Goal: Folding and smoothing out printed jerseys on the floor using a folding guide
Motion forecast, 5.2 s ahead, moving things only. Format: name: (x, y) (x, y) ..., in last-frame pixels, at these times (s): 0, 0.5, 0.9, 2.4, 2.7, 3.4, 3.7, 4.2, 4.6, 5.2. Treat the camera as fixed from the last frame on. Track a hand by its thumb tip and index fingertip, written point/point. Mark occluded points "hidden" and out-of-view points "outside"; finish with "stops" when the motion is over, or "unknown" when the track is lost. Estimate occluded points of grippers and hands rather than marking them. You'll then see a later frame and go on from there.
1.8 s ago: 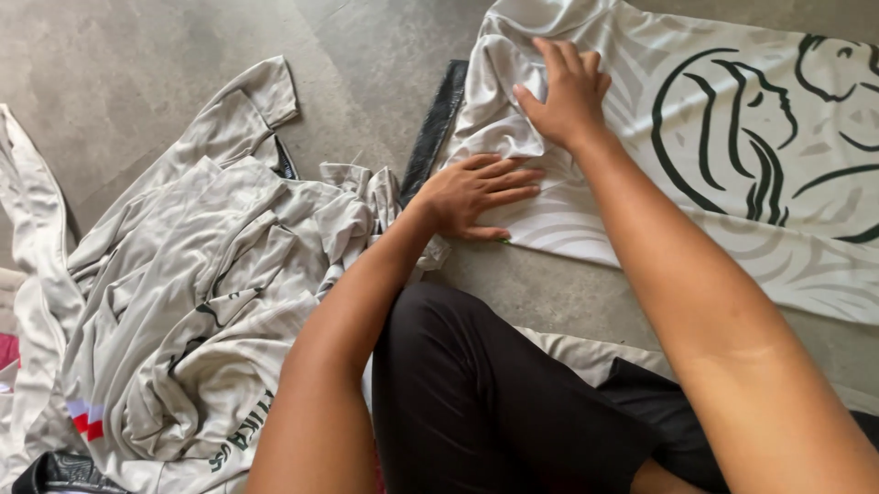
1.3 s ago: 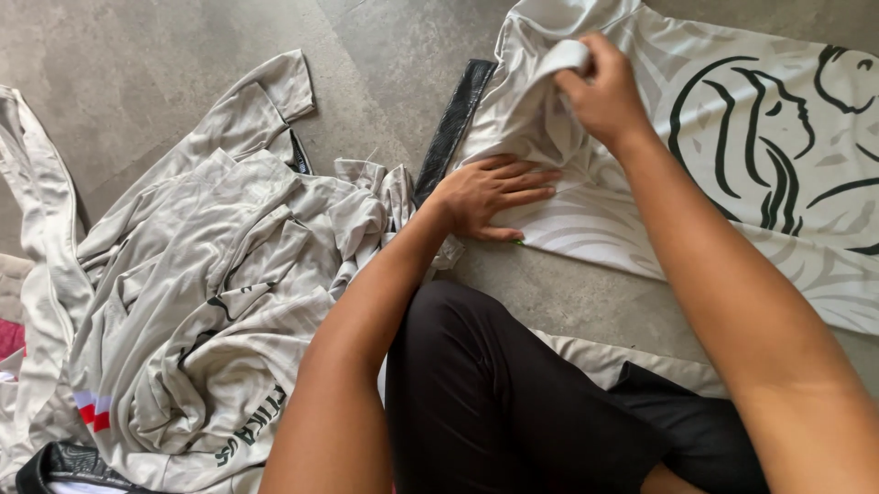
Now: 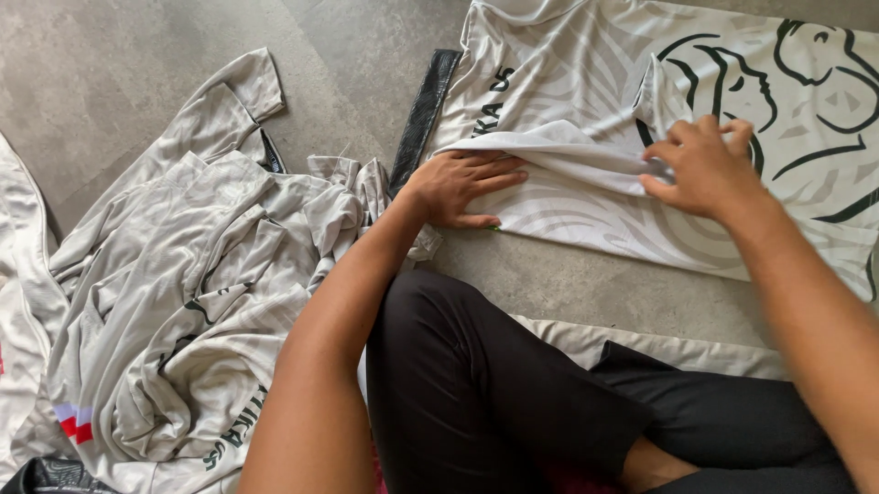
left hand: (498, 223)/(526, 176) (497, 221)/(526, 174) (481, 203)/(523, 177) (501, 136)/(507, 128) (519, 159)/(514, 153) (490, 202)/(507, 185) (467, 174)/(479, 175) (456, 185)/(466, 177) (430, 168)/(444, 165) (441, 186)/(448, 169)
right hand: (641, 184)/(645, 159) (742, 172)/(753, 173) (683, 160)/(662, 131) (749, 98)/(748, 91) (817, 186)/(814, 178) (805, 222)/(818, 224) (836, 219)/(835, 226) outside (833, 235)/(838, 231) (838, 229)/(845, 234)

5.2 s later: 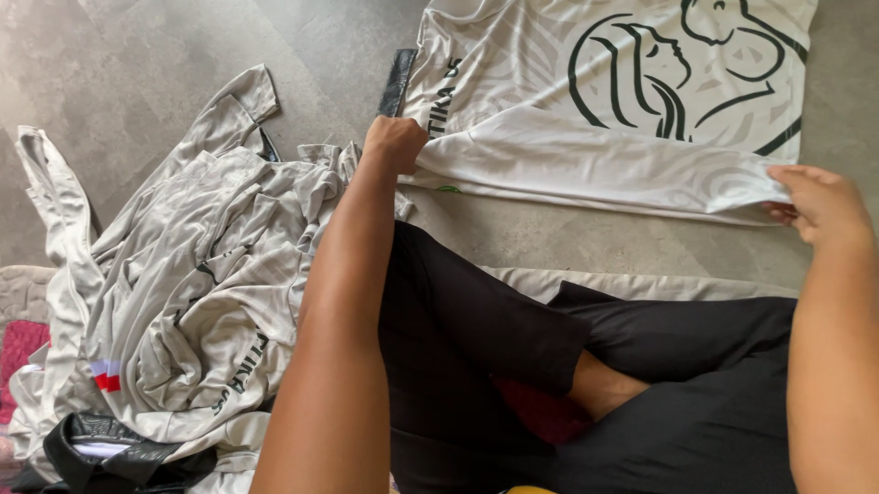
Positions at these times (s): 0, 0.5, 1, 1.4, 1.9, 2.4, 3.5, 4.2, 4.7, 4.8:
left hand: (408, 162)/(414, 148) (421, 171)/(433, 162) (451, 170)/(440, 156) (432, 153)/(428, 146) (430, 154)/(429, 151) (416, 186)/(417, 163) (555, 176)/(561, 137) (597, 176)/(589, 126) stops
right hand: (765, 168)/(774, 173) (777, 174)/(780, 166) (768, 169)/(772, 163) (563, 134)/(550, 119) (514, 115)/(511, 110) (573, 192)/(582, 185) (677, 185)/(686, 174) (603, 192)/(598, 152) (727, 199)/(726, 155) (724, 200)/(724, 155)

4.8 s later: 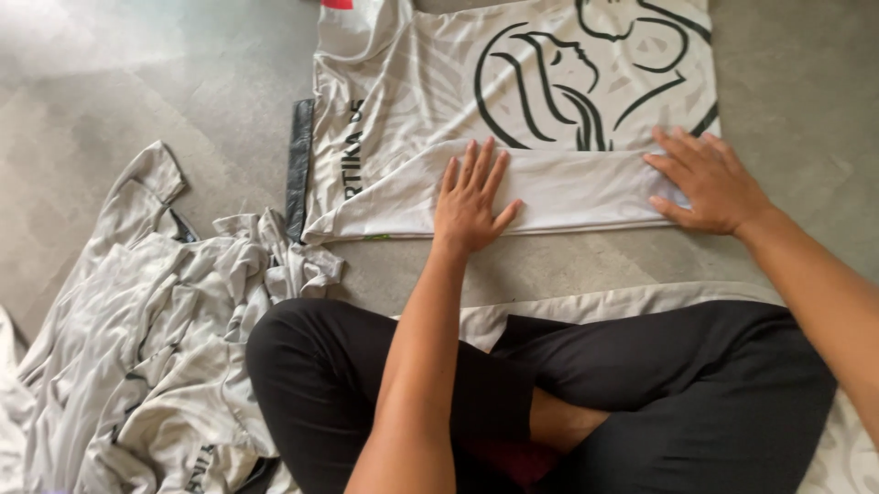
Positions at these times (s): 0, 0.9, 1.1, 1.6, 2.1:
light grey jersey with black mother-and-child print: (488, 107) (480, 112) (478, 116) (473, 124) (468, 128)
left hand: (520, 203)/(505, 151) (503, 211)/(497, 157) (438, 223)/(459, 180) (317, 242)/(316, 218) (298, 230)/(308, 220)
right hand: (654, 203)/(646, 155) (493, 204)/(491, 157) stops

